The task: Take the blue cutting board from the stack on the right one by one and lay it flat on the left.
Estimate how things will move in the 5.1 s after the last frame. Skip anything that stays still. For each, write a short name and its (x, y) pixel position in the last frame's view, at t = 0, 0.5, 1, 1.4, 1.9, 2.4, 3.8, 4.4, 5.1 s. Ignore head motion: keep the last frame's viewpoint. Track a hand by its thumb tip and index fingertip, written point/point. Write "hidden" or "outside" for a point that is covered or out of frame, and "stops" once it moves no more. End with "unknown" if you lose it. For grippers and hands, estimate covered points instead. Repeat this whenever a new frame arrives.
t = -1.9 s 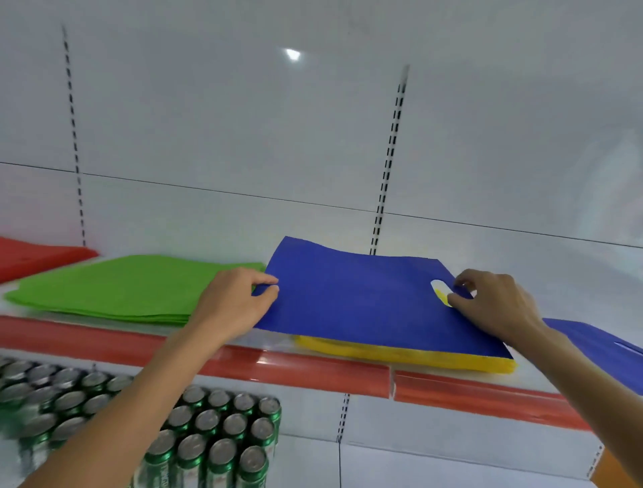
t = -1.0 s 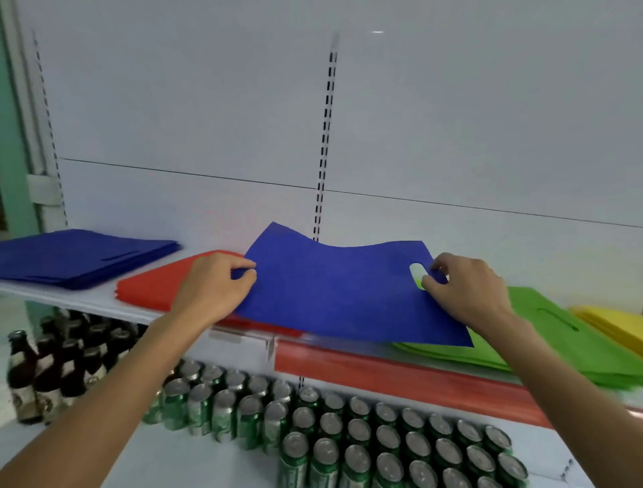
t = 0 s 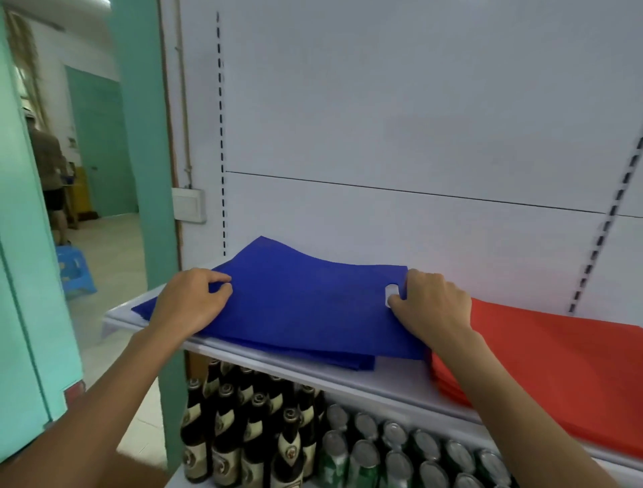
blue flat bag with handle slot: (306, 305) (289, 311) (239, 279) stops
left hand: (227, 280)/(229, 273) (177, 287)/(183, 280) (289, 270)/(292, 263) (563, 334)/(543, 316) outside outside outside outside unknown
right hand: (399, 281)/(412, 292) (338, 293)/(345, 302) (459, 263)/(467, 253) outside outside outside outside outside unknown

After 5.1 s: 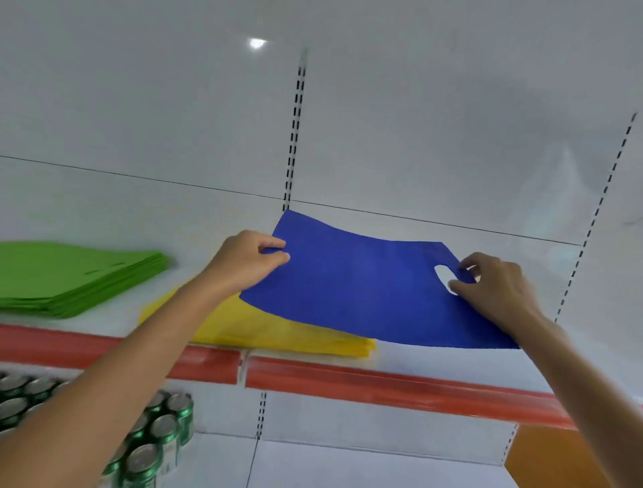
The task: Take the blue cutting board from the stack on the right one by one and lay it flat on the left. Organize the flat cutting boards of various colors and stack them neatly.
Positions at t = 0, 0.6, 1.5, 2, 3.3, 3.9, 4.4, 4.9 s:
blue flat bag with handle slot: (367, 285) (32, 262) outside outside outside hidden hidden hidden
left hand: (287, 249)/(287, 235) outside outside outside outside outside (36, 265)/(89, 251) (108, 341)/(173, 274)
right hand: (456, 279)/(457, 265) (143, 240)/(167, 240) outside outside outside outside/(12, 224) (223, 289)/(239, 276) (255, 323)/(305, 297)

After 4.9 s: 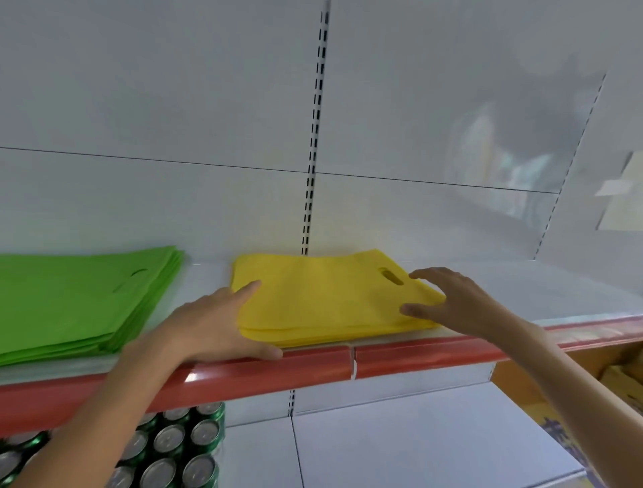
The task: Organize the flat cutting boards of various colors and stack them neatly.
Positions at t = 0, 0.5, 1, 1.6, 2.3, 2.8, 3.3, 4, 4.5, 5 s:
left hand: (284, 363)/(264, 276) (297, 341)/(265, 288) (312, 342)/(269, 285) (315, 339)/(276, 281) (308, 347)/(263, 290) (298, 278)/(256, 273) (286, 274)/(251, 276) (269, 300)/(253, 271) (281, 297)/(223, 265) (303, 340)/(253, 276)
right hand: (394, 310)/(403, 276) (442, 327)/(405, 286) (416, 325)/(410, 272) (422, 329)/(411, 273) (427, 330)/(413, 282) (417, 298)/(414, 278) (404, 292)/(397, 274) (404, 296)/(391, 286) (416, 300)/(409, 279) (416, 325)/(397, 275)

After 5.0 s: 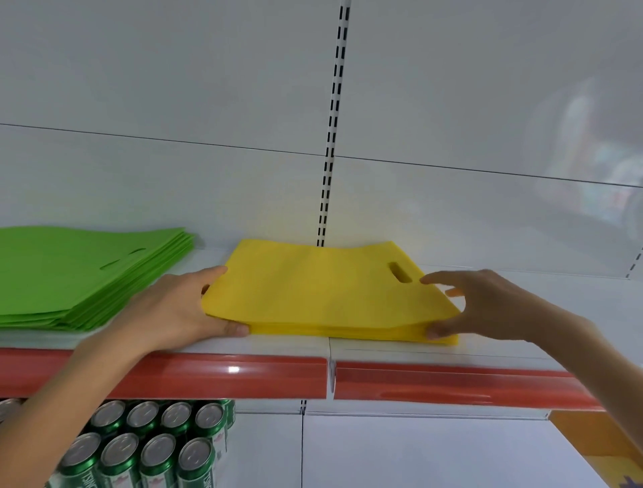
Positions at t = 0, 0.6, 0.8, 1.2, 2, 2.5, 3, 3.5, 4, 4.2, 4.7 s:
stack of yellow flat bags: (323, 289) (323, 290) (324, 289) (327, 292) (332, 290) (336, 294) (331, 291) (337, 293) (329, 290) (328, 289) (378, 288)
left hand: (253, 343)/(239, 263) (245, 344)/(243, 258) (247, 340)/(243, 257) (257, 286)/(233, 282) (265, 273)/(234, 287) (263, 322)/(240, 257) (261, 345)/(244, 264) (254, 328)/(245, 237) (249, 329)/(234, 257) (233, 336)/(225, 260) outside/(7, 230)
right hand: (420, 343)/(409, 278) (430, 352)/(402, 283) (406, 341)/(405, 279) (413, 283)/(418, 294) (408, 279)/(426, 299) (396, 317)/(401, 283) (407, 353)/(406, 262) (399, 337)/(412, 238) (365, 344)/(374, 253) (357, 339)/(371, 254) (125, 324)/(181, 236)

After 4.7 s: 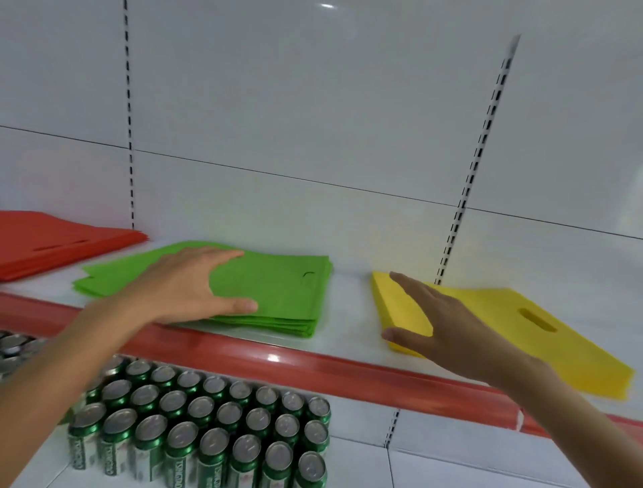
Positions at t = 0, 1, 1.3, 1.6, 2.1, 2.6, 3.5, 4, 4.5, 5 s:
stack of green flat bags: (226, 285) (248, 283) stops
left hand: (254, 316)/(252, 247) (97, 299)/(163, 245) (87, 297)/(163, 232) (90, 291)/(153, 225) (137, 295)/(153, 227) (104, 280)/(158, 245) (120, 298)/(163, 241) (125, 285)/(161, 239) (128, 284)/(161, 240) (143, 271)/(149, 239)
right hand: (381, 333)/(385, 267) (284, 329)/(303, 286) (274, 326)/(305, 284) (272, 318)/(304, 306) (275, 328)/(307, 303) (267, 313)/(292, 283) (250, 319)/(288, 261) (232, 293)/(306, 265) (269, 291)/(299, 289) (272, 270)/(311, 275)

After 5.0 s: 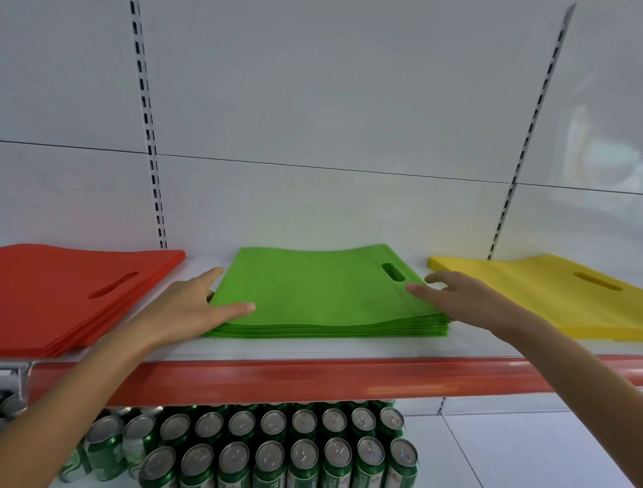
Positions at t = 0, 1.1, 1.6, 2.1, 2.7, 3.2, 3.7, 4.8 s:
stack of green flat bags: (323, 290) (325, 291) (327, 293) (339, 287) stops
stack of red flat bags: (60, 294) (60, 294) (60, 294) (60, 294) outside outside outside outside
left hand: (257, 307)/(232, 265) (262, 337)/(265, 271) (260, 326)/(252, 269) (101, 279)/(135, 256) outside outside outside outside
right hand: (403, 281)/(420, 277) (409, 313)/(389, 287) (412, 306)/(391, 288) (251, 287)/(281, 265) outside/(87, 276) outside/(78, 299) (52, 341)/(119, 281) (56, 305)/(101, 285)

